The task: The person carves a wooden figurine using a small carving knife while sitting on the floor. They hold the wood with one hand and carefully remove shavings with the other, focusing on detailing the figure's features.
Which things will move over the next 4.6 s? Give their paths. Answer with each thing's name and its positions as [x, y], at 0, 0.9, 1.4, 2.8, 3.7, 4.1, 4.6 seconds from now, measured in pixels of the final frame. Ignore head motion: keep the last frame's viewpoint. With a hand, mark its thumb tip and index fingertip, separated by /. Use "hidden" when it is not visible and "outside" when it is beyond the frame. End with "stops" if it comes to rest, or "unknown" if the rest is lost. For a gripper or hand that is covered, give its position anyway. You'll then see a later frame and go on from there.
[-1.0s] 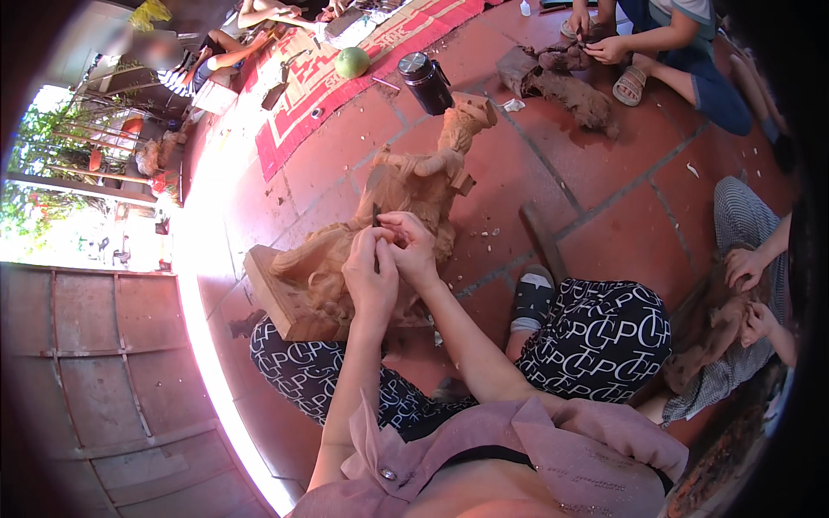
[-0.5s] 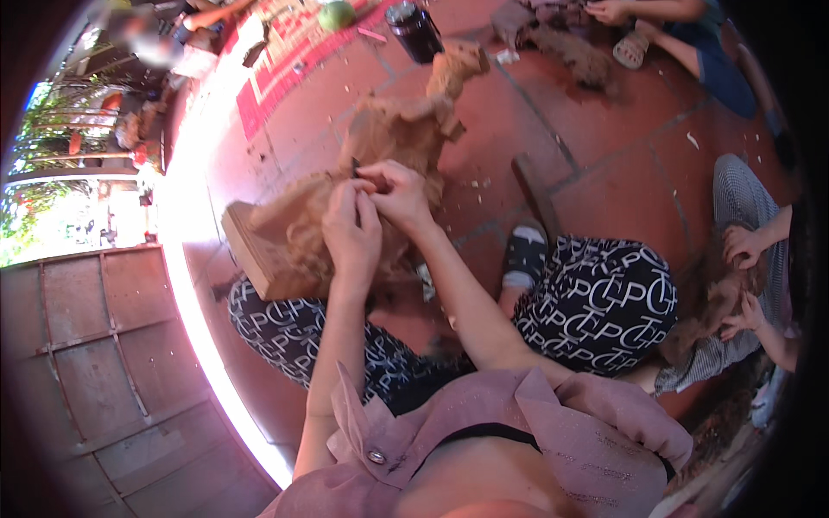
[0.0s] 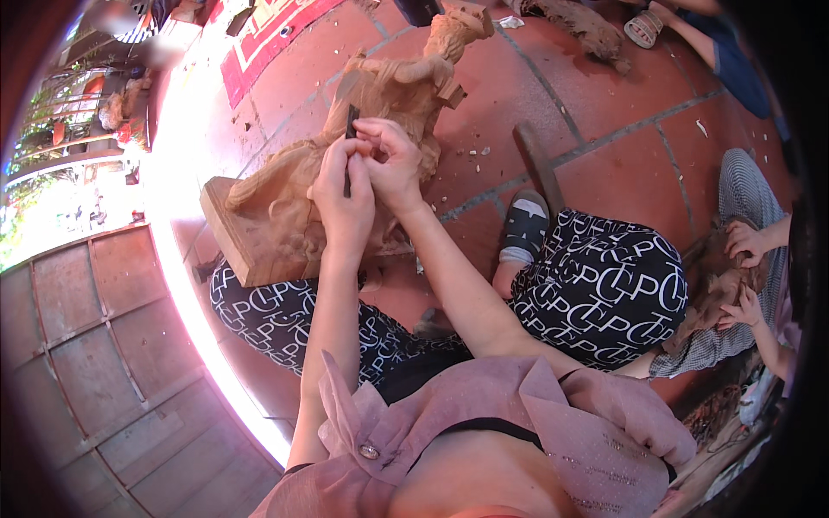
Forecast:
small dark metal carving knife: [350, 140] [351, 146] [354, 142] [369, 108] [379, 126] [370, 124] [308, 125]
left hand: [356, 159]/[363, 151] [354, 163]/[362, 158] [355, 165]/[362, 162] [343, 113]/[346, 103] [318, 102]/[323, 94] [311, 96]/[316, 87] [333, 92]/[339, 79]
right hand: [355, 150]/[359, 123] [356, 156]/[359, 134] [356, 157]/[359, 131] [342, 151]/[347, 148] [361, 152]/[361, 152] [356, 161]/[349, 147] [316, 164]/[301, 148]

